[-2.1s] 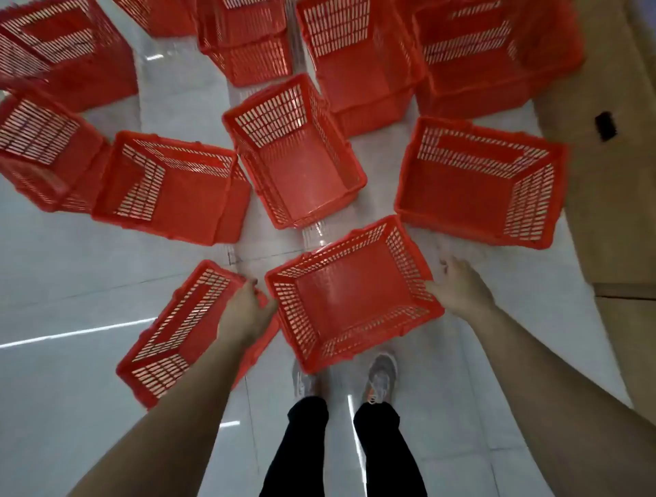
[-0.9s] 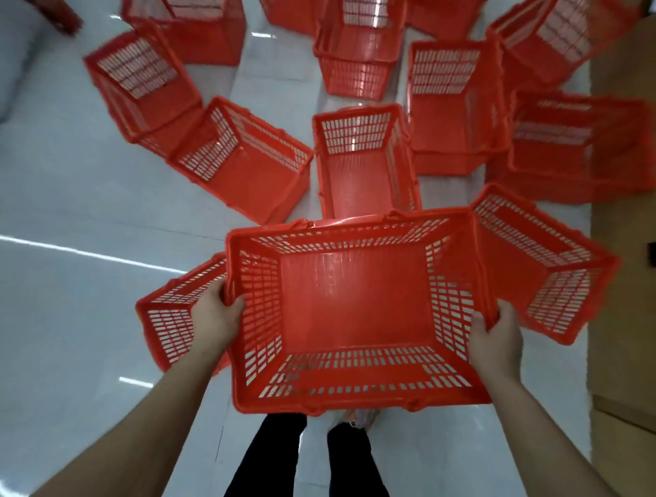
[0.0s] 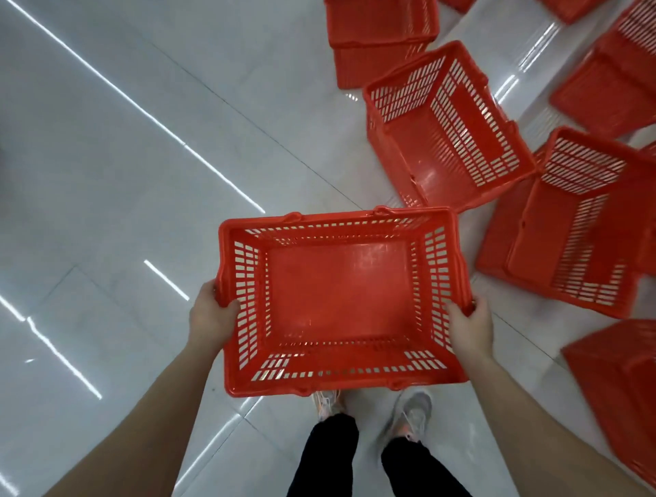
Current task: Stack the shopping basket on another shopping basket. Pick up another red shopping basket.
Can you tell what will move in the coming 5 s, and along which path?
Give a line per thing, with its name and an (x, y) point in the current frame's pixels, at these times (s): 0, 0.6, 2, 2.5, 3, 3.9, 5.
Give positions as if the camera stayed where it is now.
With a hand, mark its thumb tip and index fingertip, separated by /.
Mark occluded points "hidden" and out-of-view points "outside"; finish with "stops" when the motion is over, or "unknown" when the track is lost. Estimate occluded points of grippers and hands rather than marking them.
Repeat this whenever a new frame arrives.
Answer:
red shopping basket: (343, 299) (339, 295) outside outside outside outside outside
red shopping basket: (358, 305) (338, 301) outside outside outside outside hidden
red shopping basket: (566, 222) (566, 222) (566, 222) (566, 222) (566, 222) (566, 222) (443, 128)
left hand: (243, 292)/(224, 280) (267, 308)/(251, 301) outside outside outside outside (389, 81)/(395, 67)
right hand: (447, 301)/(457, 293) (418, 303)/(430, 288) outside outside outside outside/(371, 23) (446, 196)/(465, 207)

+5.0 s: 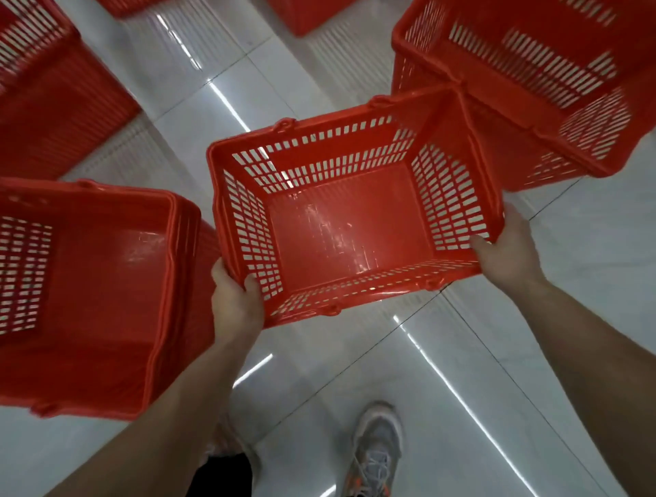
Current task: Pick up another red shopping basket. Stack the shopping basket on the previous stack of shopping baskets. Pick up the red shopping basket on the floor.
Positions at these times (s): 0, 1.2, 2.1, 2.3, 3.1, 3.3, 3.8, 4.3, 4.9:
red shopping basket: (354, 210) (33, 259) (96, 285) (55, 257) stops
red shopping basket: (528, 82) (528, 82) (528, 82) (528, 82) (528, 82) (528, 82) (510, 82) (509, 107) hidden
right hand: (469, 235)/(489, 209) outside/(42, 277) outside/(48, 416) (63, 416)/(126, 360) outside outside outside outside unknown

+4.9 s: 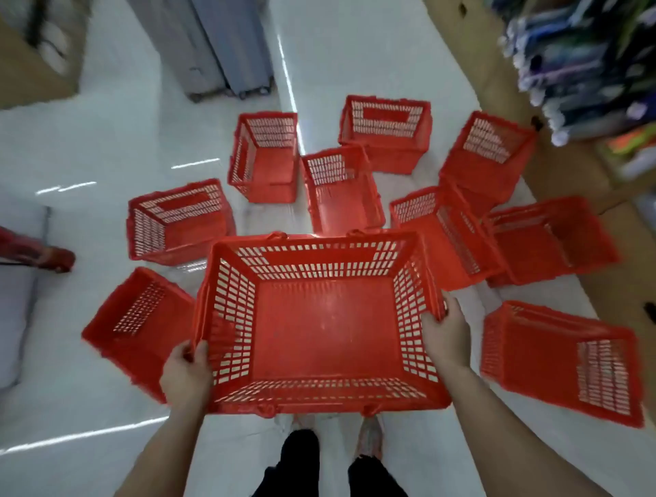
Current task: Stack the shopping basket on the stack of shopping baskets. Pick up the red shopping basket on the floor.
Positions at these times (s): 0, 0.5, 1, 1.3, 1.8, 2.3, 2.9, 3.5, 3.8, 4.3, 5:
red shopping basket: (323, 323) (160, 335) (119, 345) (136, 332) (164, 327) (180, 340) (174, 333) (192, 338) stops
left hand: (202, 343)/(191, 344) outside outside outside (21, 296)/(21, 296) (61, 297)/(66, 295) (86, 323)/(83, 312) (131, 390)/(157, 344) (219, 411)/(249, 353) (448, 350)/(454, 308) outside
right hand: (426, 313)/(433, 292) (171, 299)/(171, 271) (117, 314)/(124, 295) (143, 309)/(161, 296) (157, 337)/(169, 329) (164, 368)/(175, 362) (156, 376)/(178, 371) (211, 464)/(257, 445) outside outside outside

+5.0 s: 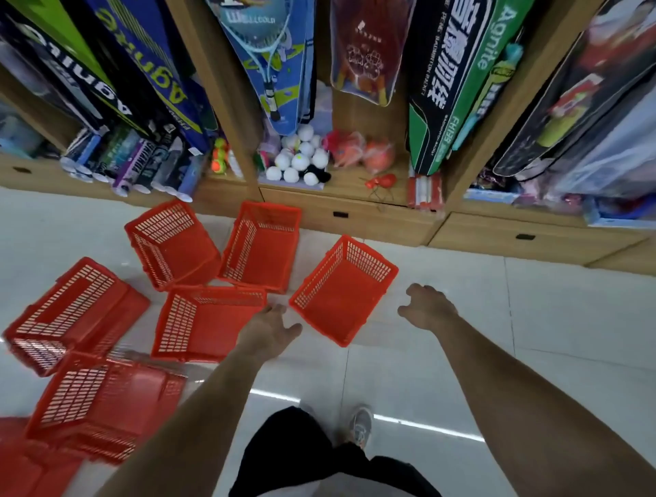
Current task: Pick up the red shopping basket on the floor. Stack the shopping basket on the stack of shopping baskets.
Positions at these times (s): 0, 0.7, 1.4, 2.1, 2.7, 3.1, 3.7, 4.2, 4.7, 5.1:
red shopping basket: (343, 290) (343, 290) (346, 293) (335, 312) outside outside outside outside outside outside
left hand: (299, 325)/(284, 307) (301, 295)/(286, 301) (325, 318)/(314, 328) (306, 368)/(293, 368) outside outside outside outside outside outside
right hand: (399, 306)/(409, 292) (359, 239)/(360, 235) (371, 258)/(368, 249) (349, 245)/(341, 236) (227, 434)/(201, 435) outside outside outside outside outside

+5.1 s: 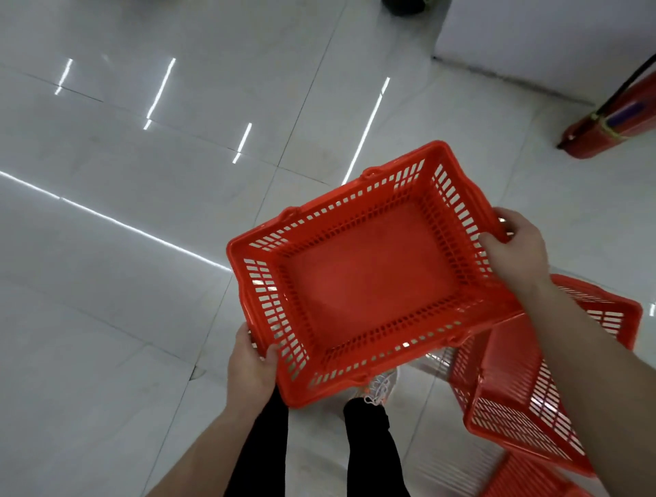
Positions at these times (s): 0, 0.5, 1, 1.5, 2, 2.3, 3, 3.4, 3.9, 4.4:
red shopping basket: (371, 275) (360, 274) (333, 251) (333, 251) (333, 251) (333, 251) (333, 251) hidden hidden hidden
red shopping basket: (543, 379) (543, 379) (543, 379) (546, 370) (559, 383) (649, 375) (436, 253) (380, 277) (376, 296) (373, 284)
left hand: (276, 341)/(259, 322) (316, 311)/(302, 284) (514, 327)/(521, 287) (577, 317)/(584, 275) (586, 292)/(583, 276) (655, 249)/(646, 230) (245, 208)/(234, 195) (249, 341)/(241, 336) (282, 378)/(276, 371) (296, 336)/(271, 316)
right hand: (483, 233)/(488, 211) (494, 319)/(515, 302) (568, 484)/(587, 490) (537, 450)/(553, 466) (587, 490)/(596, 491) outside outside (537, 199)/(536, 186) (490, 239)/(501, 210) (493, 301)/(517, 271)

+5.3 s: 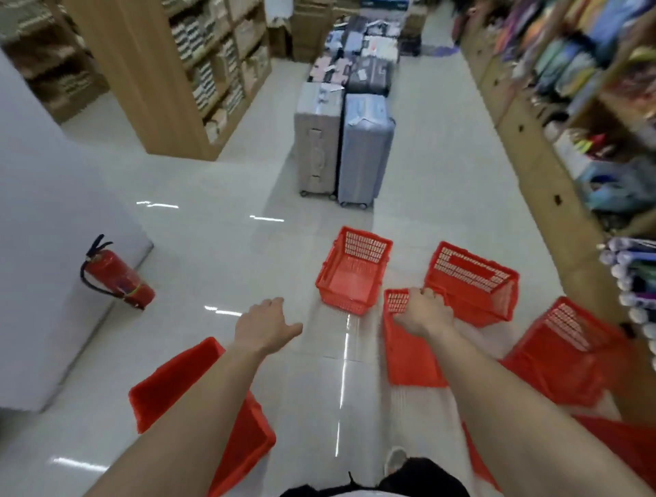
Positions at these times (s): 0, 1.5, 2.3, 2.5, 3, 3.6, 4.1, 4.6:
red shopping basket: hidden (576, 422) (530, 423) (558, 417) outside (535, 349) (267, 494) outside
left hand: (300, 322)/(280, 298) (557, 371)/(549, 348) (511, 360)/(509, 358) (533, 350)/(530, 349) (603, 301)/(597, 293) (423, 342)/(404, 329) outside outside
right hand: (391, 313)/(409, 298) (623, 484)/outside (574, 488)/(589, 492) (616, 488)/(632, 495) outside outside (359, 374)/(348, 339) (191, 372)/(178, 351)

